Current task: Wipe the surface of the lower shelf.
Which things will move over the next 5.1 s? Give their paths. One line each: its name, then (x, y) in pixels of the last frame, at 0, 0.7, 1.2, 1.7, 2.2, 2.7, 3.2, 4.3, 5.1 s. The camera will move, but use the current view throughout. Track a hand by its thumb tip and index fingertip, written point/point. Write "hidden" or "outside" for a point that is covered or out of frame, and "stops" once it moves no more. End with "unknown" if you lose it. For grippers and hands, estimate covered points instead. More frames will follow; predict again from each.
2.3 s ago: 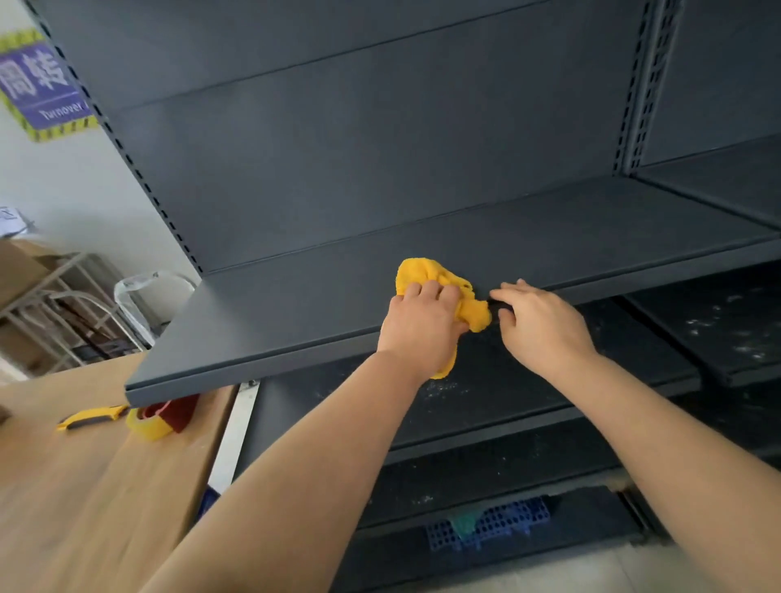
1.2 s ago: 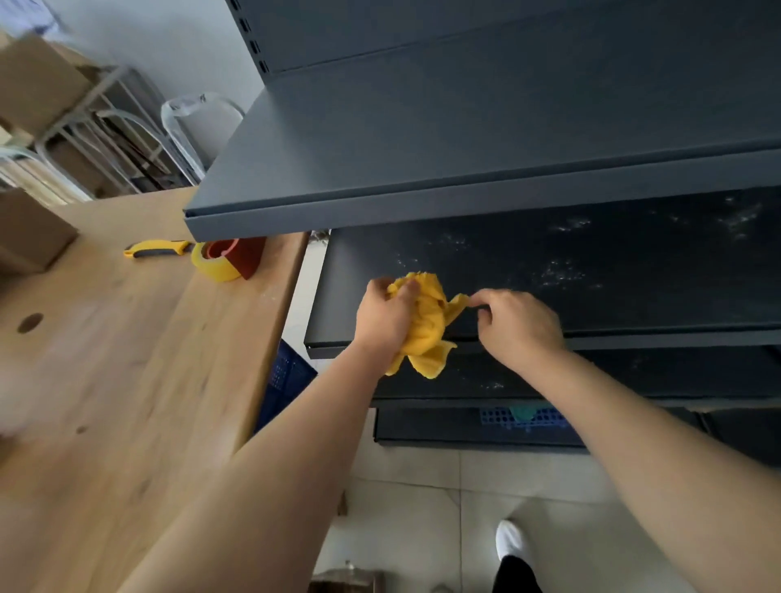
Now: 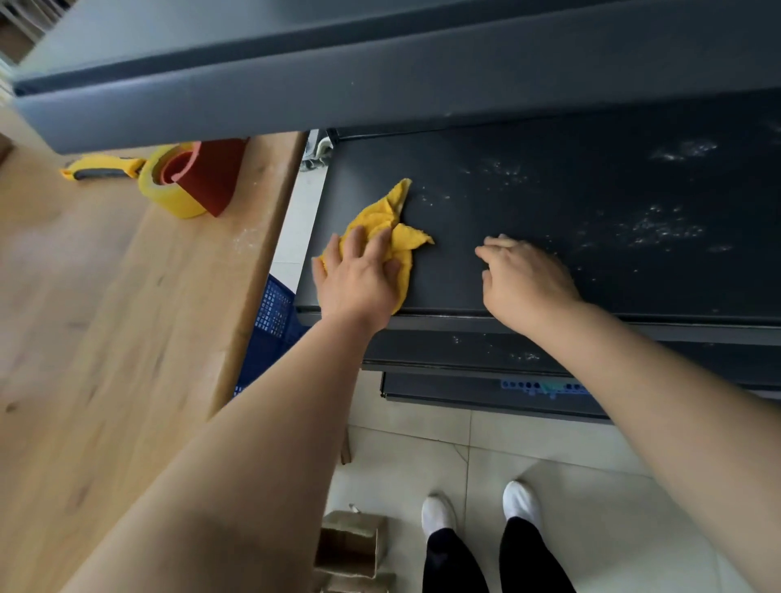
yellow cloth: (379, 240) (444, 221) (473, 163) (356, 179) (347, 225) (447, 220) (493, 214) (679, 161) (535, 231)
left hand: (393, 255)/(385, 226) (464, 235)/(464, 204) (492, 174)/(487, 151) (375, 182)/(355, 176) (369, 231)/(345, 209) (478, 238)/(457, 196) (390, 219)/(396, 185) (482, 219)/(484, 191) (456, 245)/(457, 232)
right hand: (499, 273)/(483, 255) (540, 234)/(520, 221) (545, 219)/(531, 207) (470, 241)/(467, 219) (470, 238)/(470, 217) (547, 240)/(529, 211) (444, 237)/(469, 191) (663, 171)/(689, 123) (497, 262)/(490, 218)

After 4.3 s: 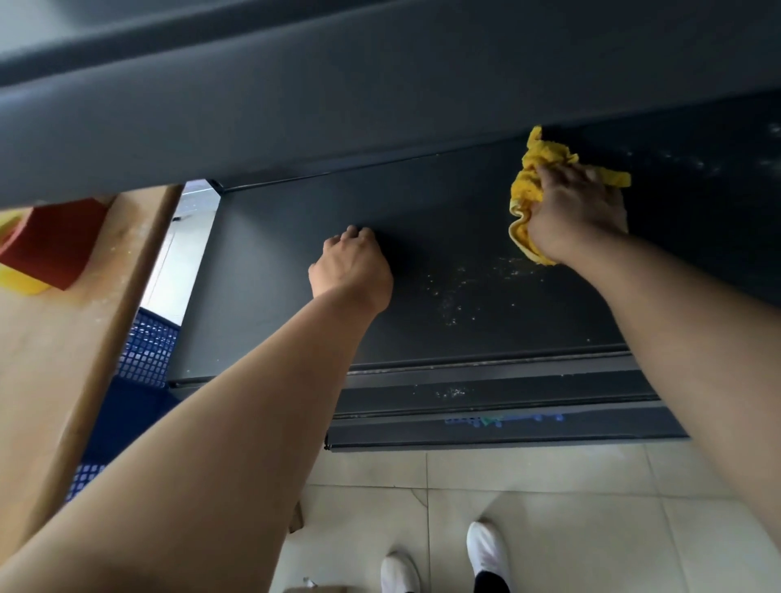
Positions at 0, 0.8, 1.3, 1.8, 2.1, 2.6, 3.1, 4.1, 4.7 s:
yellow cloth: (543, 190) (410, 272) (554, 281) (438, 236) (408, 196) (537, 172) (672, 170) (654, 274) (751, 240)
left hand: (363, 263)/(366, 233) (329, 295)/(333, 280) (368, 311)/(372, 285) (355, 291)/(356, 269) (381, 271)/(377, 244) (499, 250)/(491, 212) (515, 258)/(502, 222) (531, 272)/(531, 232) (656, 231)/(635, 228)
right hand: (530, 200)/(546, 153) (375, 308)/(366, 262) (530, 298)/(530, 251) (420, 253)/(405, 220) (399, 205)/(386, 175) (531, 177)/(523, 146) (657, 184)/(654, 146) (611, 301)/(598, 257) (728, 267)/(706, 216)

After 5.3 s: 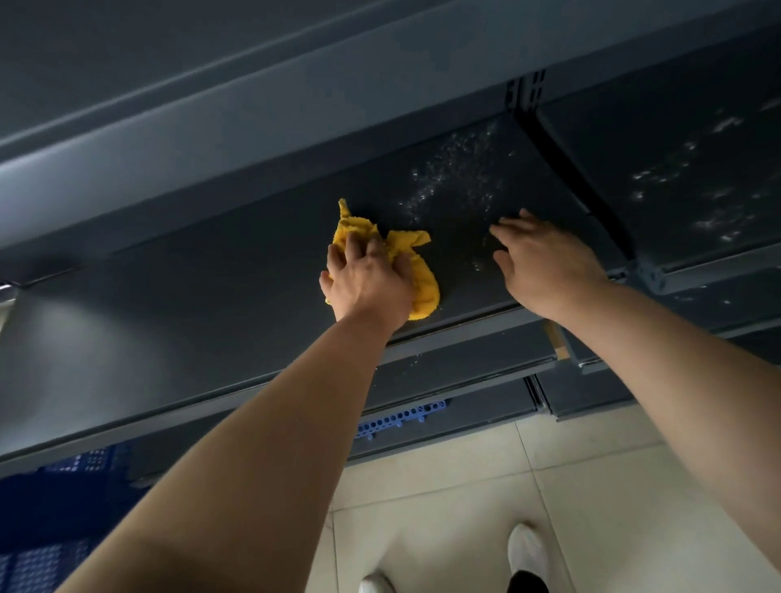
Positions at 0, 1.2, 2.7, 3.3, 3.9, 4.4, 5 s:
yellow cloth: (384, 254) (459, 175) (382, 260) (532, 224) (520, 154) (441, 174) (468, 227)
left hand: (399, 249)/(373, 233) (481, 155)/(456, 128) (392, 260)/(376, 232) (558, 223)/(555, 191) (538, 141)/(532, 121) (450, 162)/(424, 152) (482, 228)/(460, 200)
right hand: (496, 250)/(492, 222) (546, 211)/(531, 198) (540, 264)/(526, 231) (660, 243)/(628, 220) (622, 217)/(599, 203) (618, 218)/(598, 187) (640, 263)/(605, 223)

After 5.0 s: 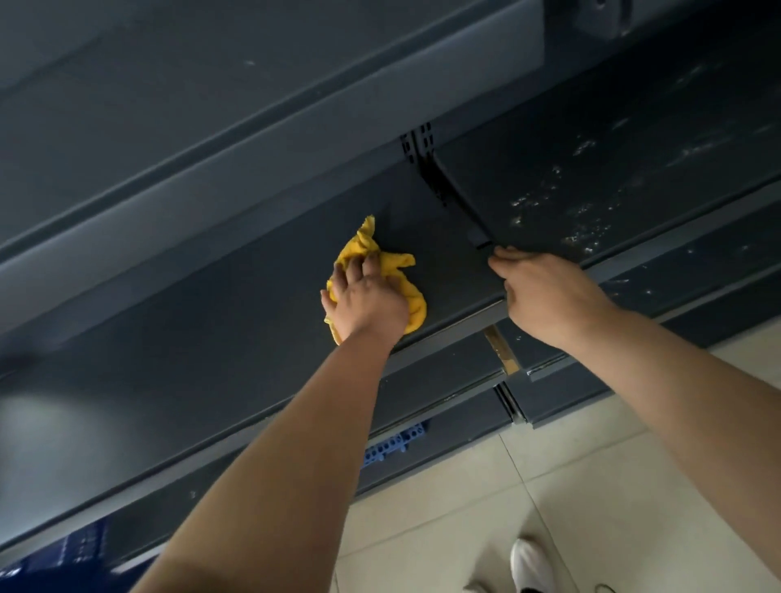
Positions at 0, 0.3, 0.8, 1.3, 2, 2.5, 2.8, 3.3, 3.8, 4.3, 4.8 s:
yellow cloth: (376, 271) (420, 281) (488, 260) (521, 214) (588, 202) (644, 192) (601, 215) (553, 187) (564, 157) (686, 118) (682, 158)
left hand: (386, 272)/(366, 248) (430, 282)/(415, 257) (499, 241)/(474, 224) (545, 204)/(507, 187) (622, 195)/(575, 159) (623, 172)/(624, 173) (539, 195)/(532, 194) (486, 216)/(476, 189) (528, 205)/(508, 163) (561, 193)/(544, 160) (541, 198)/(531, 164)
right hand: (519, 284)/(488, 252) (557, 293)/(535, 259) (646, 238)/(597, 207) (670, 204)/(632, 187) (690, 207)/(638, 188) (753, 183)/(699, 158) (695, 171)/(657, 147) (531, 212)/(519, 175) (547, 166)/(548, 132) (676, 126)/(671, 95) (668, 174)/(654, 148)

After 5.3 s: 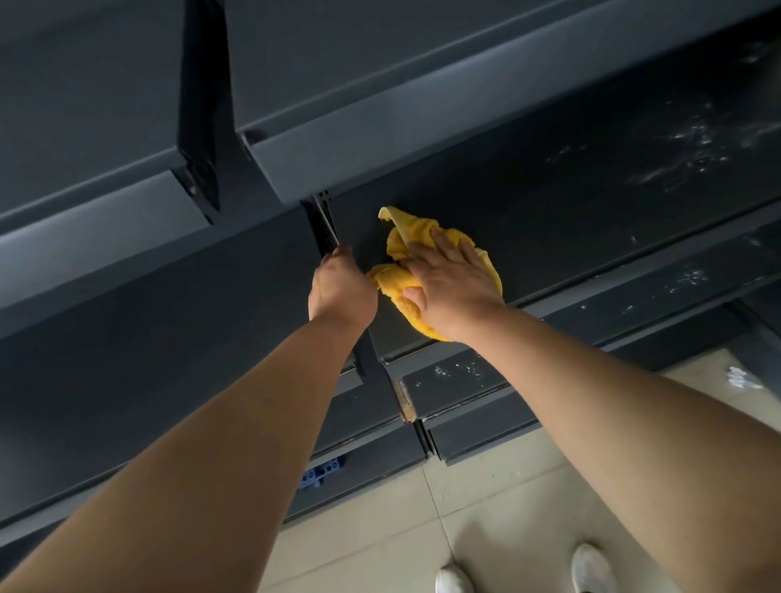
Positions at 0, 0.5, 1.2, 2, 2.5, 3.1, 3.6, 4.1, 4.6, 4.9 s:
yellow cloth: (425, 264) (419, 222) (572, 157) (616, 199) (624, 199) (677, 170) (730, 147) (640, 122) (651, 109) (695, 97)
left hand: (350, 278)/(348, 248) (385, 257)/(376, 229) (493, 223)/(477, 205) (542, 226)/(535, 193) (556, 231)/(541, 197) (680, 199)/(625, 169) (686, 177)/(628, 150) (642, 156)/(591, 138) (642, 157)/(599, 132) (641, 156)/(598, 130)
right hand: (402, 281)/(399, 250) (403, 227)/(406, 196) (564, 158)/(562, 133) (589, 220)/(584, 187) (604, 212)/(599, 180) (669, 184)/(653, 152) (718, 161)/(697, 132) (632, 130)/(614, 108) (650, 97)/(642, 78) (693, 102)/(684, 80)

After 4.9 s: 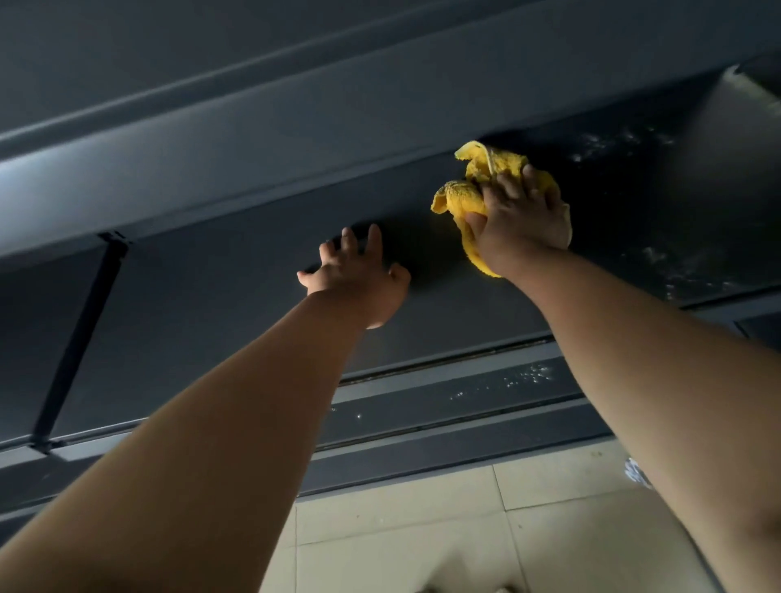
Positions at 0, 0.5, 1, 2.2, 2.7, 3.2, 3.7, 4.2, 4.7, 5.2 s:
yellow cloth: (486, 198) (547, 244) (445, 316) (666, 236) (773, 212) (607, 270) (441, 298) (530, 258) (602, 195) (682, 159)
left hand: (396, 261)/(372, 220) (391, 281)/(373, 244) (344, 308)/(355, 269) (755, 240)/(650, 188) outside/(771, 161) (650, 268)/(594, 219) (475, 292)/(426, 251) (583, 248)/(508, 210) (666, 189)/(586, 146) (736, 138)/(681, 96)
right hand: (471, 206)/(485, 174) (519, 258)/(546, 224) (413, 327)/(427, 299) outside outside (779, 293)/(741, 238) (569, 307)/(574, 284) (706, 270)/(700, 250) (773, 227)/(762, 201) outside

